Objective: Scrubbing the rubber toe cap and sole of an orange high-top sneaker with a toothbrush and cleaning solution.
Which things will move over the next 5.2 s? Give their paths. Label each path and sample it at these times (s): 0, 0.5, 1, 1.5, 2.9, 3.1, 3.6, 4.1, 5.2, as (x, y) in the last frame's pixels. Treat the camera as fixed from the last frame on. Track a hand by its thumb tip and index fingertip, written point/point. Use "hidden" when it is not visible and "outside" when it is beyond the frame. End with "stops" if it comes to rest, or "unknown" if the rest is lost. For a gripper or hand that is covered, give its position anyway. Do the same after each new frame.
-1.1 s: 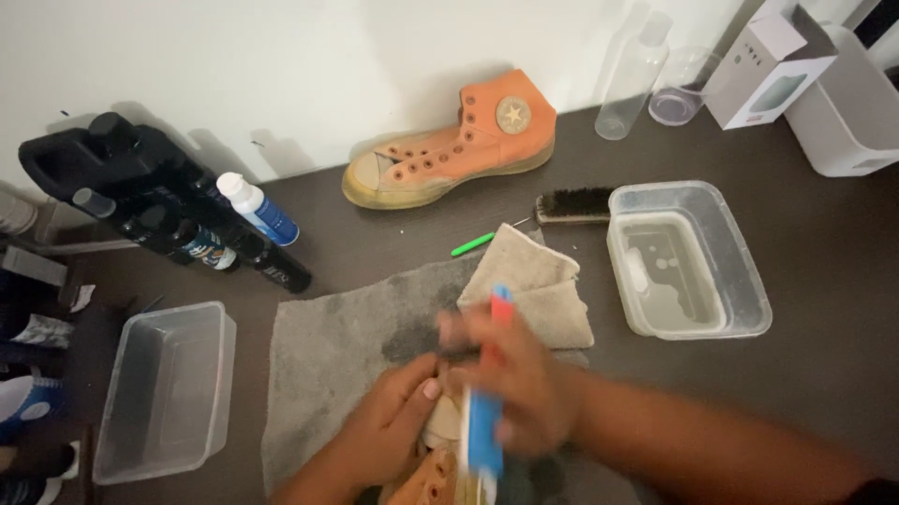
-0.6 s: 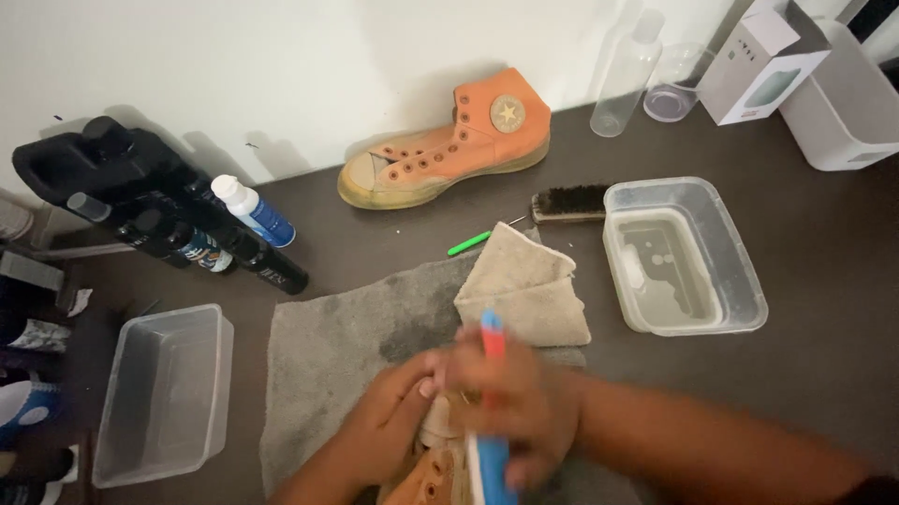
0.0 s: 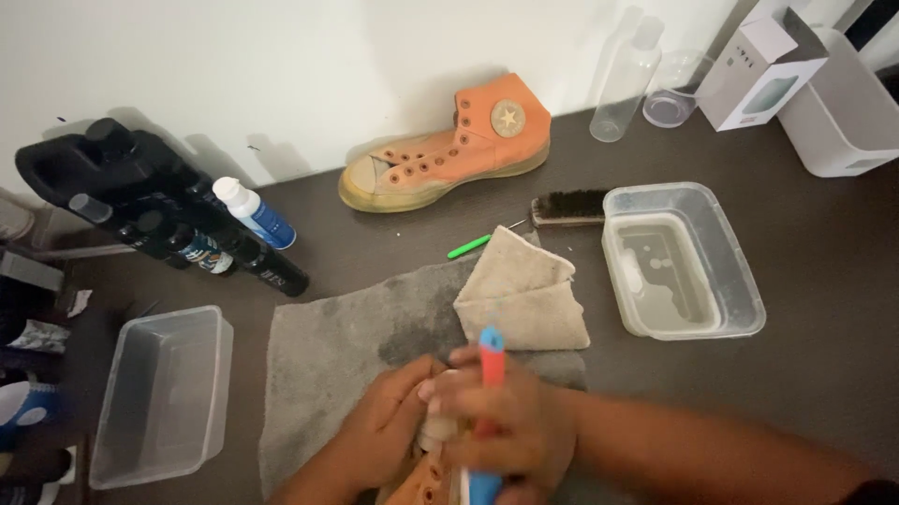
blue and red scrub brush: (487, 428) (487, 377) (489, 406) (486, 370) (487, 373) (491, 405) (485, 373) (489, 397) (486, 368)
left hand: (432, 383)/(437, 405) (434, 381)/(443, 404) (431, 383)/(455, 383) (435, 384)/(440, 406) (435, 381)/(461, 392) (436, 382)/(446, 403) (436, 383)/(459, 390) (436, 382)/(444, 403) (438, 384)/(442, 405)
right hand: (503, 502)/(442, 443) (499, 433)/(448, 382) (503, 452)/(439, 395) (501, 419)/(445, 372) (503, 428)/(444, 373) (506, 458)/(446, 405) (502, 416)/(443, 367) (504, 440)/(441, 388) (499, 419)/(448, 375)

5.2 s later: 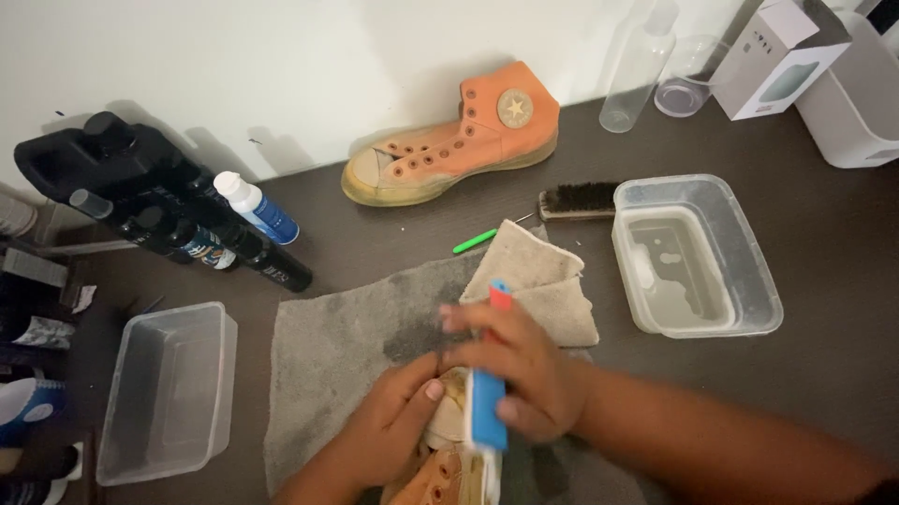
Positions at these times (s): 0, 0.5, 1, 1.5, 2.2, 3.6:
blue and red scrub brush: (492, 368) (495, 408) (491, 364) (494, 420) (497, 424) (501, 417)
left hand: (442, 382)/(446, 404) (441, 383)/(475, 368) (442, 381)/(450, 401) (443, 382)/(456, 400) (443, 382)/(456, 396) (434, 378)/(446, 399)
right hand: (505, 421)/(452, 375) (510, 455)/(450, 402) (501, 410)/(452, 362) (509, 486)/(450, 431) (509, 490)/(448, 439) (512, 481)/(448, 434)

